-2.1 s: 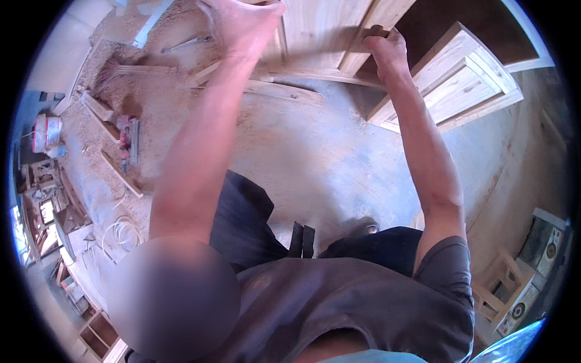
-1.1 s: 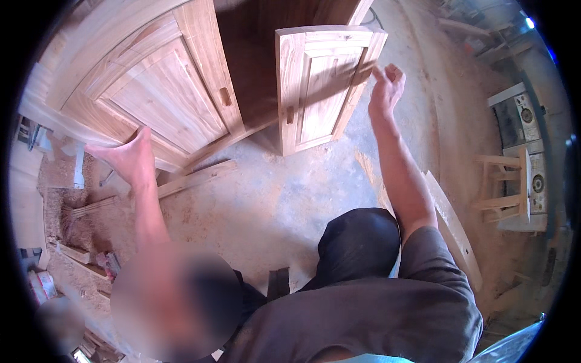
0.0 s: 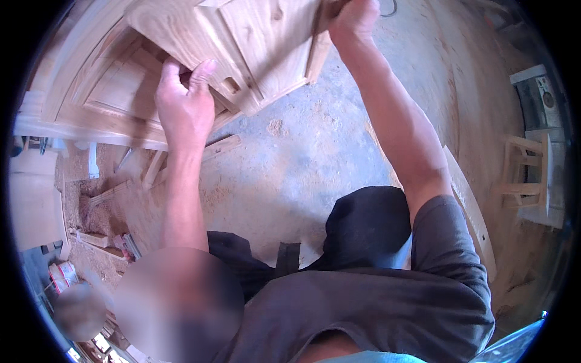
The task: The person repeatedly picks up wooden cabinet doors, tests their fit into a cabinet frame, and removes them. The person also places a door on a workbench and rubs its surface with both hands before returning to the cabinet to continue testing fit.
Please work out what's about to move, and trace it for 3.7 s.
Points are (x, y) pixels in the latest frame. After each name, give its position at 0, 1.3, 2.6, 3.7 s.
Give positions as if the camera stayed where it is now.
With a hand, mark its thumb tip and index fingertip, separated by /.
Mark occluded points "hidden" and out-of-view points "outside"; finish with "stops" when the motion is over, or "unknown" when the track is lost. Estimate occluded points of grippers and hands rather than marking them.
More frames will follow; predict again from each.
wooden panel cabinet door: (259, 41) (274, 29) (275, 16) (271, 20)
left hand: (214, 59)/(199, 64) (223, 58)/(209, 60) (254, 78)/(218, 63) (232, 99)/(233, 84)
right hand: outside (322, 5)/outside (312, 25)/(327, 9) (239, 81)/(245, 80)

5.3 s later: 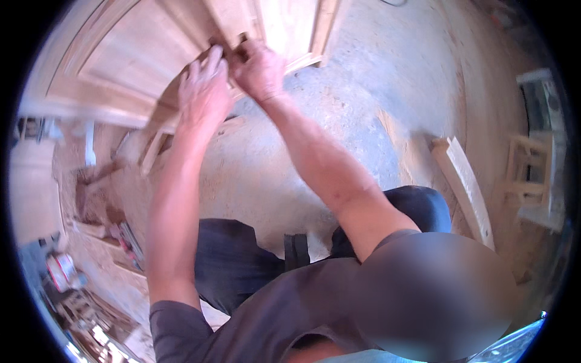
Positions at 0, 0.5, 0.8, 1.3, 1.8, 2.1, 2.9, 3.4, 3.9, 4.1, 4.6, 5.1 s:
wooden panel cabinet door: (277, 20) outside (261, 0) (263, 3) outside outside outside outside (334, 21) (346, 70) (247, 231) hidden
left hand: (220, 80)/(221, 65) (228, 57)/(215, 51) (217, 49)/(216, 59) (230, 53)/(220, 50) (216, 74)/(225, 55) (219, 83)/(223, 74) (222, 79)/(226, 58) (225, 87)/(225, 69) (280, 58)/(272, 44) (304, 91)/(300, 68) (210, 264)/(173, 251) unknown
right hand: (233, 55)/(239, 52) (227, 65)/(237, 61) (228, 68)/(236, 64) (229, 60)/(237, 55) (244, 53)/(246, 52) (244, 50)/(249, 49) (242, 48)/(246, 44) (241, 54)/(244, 53) (262, 77)/(272, 78) (270, 110)/(283, 106) (339, 300)/(349, 225) (101, 358)/(125, 352)

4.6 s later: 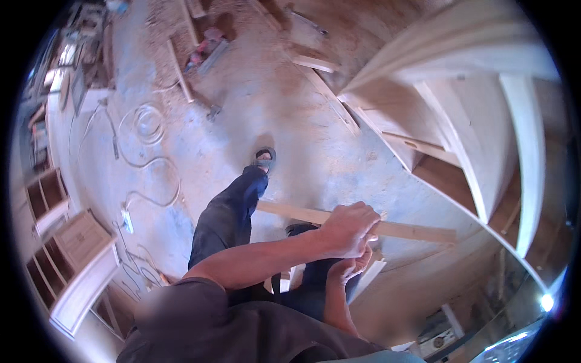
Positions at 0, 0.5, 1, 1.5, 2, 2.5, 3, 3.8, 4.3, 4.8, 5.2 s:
wooden panel cabinet door: (363, 225) (141, 171) (47, 123) hidden hidden hidden hidden hidden hidden hidden hidden
left hand: (371, 235)/(370, 227) (63, 124)/(85, 110) unknown
right hand: (353, 255)/(361, 242) (234, 188)/(224, 181) (88, 104)/(78, 130) (81, 44)/(73, 66) (76, 29)/(77, 39) unknown

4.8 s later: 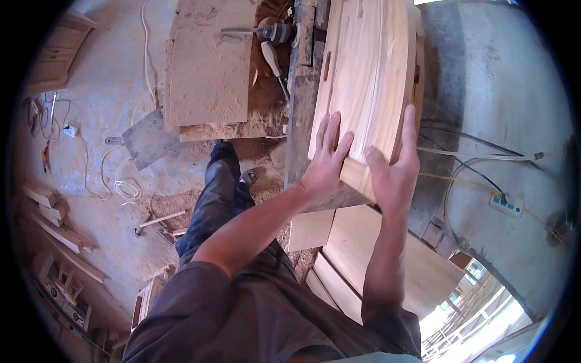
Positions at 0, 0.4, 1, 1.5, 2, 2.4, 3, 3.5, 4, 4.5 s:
wooden panel cabinet door: (363, 68) (365, 15) outside (380, 10) (350, 150) (347, 152) (349, 130) (358, 102) (363, 62) (366, 24)
left hand: (345, 169)/(353, 134) (355, 96)/(361, 53) (364, 37)/(365, 0) (360, 108)/(377, 63) (332, 228)/(333, 211) (326, 222)/(332, 205) (326, 210)/(338, 190) (336, 187)/(347, 159) (347, 147)/(355, 110) (357, 94)/(365, 54)
right hand: (376, 148)/(411, 107) (388, 55)/(415, 26) outside (403, 68)/(435, 38) (347, 241)/(383, 211) (347, 232)/(382, 202) (353, 216)/(389, 180) (367, 182)/(404, 142) (381, 124)/(413, 86) (392, 59)/(417, 32)

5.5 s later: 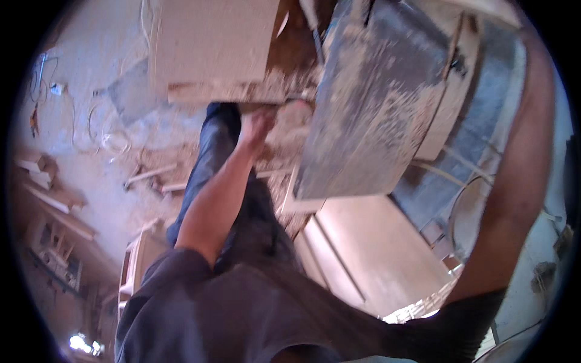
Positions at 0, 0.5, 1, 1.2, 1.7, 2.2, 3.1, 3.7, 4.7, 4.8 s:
wooden panel cabinet door: (472, 5) outside outside outside (388, 42) (152, 266) (90, 273) (92, 269) (73, 283) (73, 283)
left hand: (273, 117)/(274, 119) (275, 89)/(275, 75) (240, 111)/(245, 111) (215, 138)/(215, 133) (163, 165)/(220, 132) (143, 325)/(128, 307) (83, 294)/(80, 281) (84, 280)/(86, 275) (84, 305)/(85, 298) (81, 300)/(85, 295)

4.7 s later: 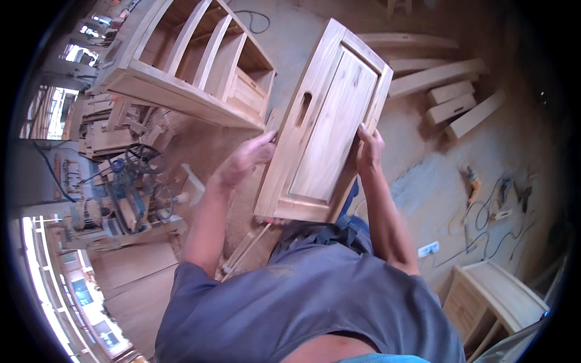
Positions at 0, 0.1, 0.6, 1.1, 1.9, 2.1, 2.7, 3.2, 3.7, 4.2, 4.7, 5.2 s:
wooden panel cabinet door: (331, 125) (333, 116) (336, 71) (293, 78) (279, 78) (270, 81) (266, 71) (254, 73) (253, 71) (254, 62) stops
left hand: (272, 145)/(280, 135) (292, 127)/(289, 114) (299, 96)/(295, 88) (274, 108)/(268, 108) (273, 101)/(264, 102) (262, 102)/(256, 101) (267, 87)/(264, 90) (259, 83)/(258, 86) (257, 84)/(254, 86) (257, 83)/(256, 86) (251, 82)/(253, 85) (250, 82)/(252, 84)
right hand: (359, 127)/(359, 124) (364, 120)/(366, 117) (368, 87)/(378, 75) (322, 75)/(325, 58) (291, 55)/(283, 48) (281, 56)/(275, 51) (273, 57)/(270, 50) (258, 53)/(255, 47) stops

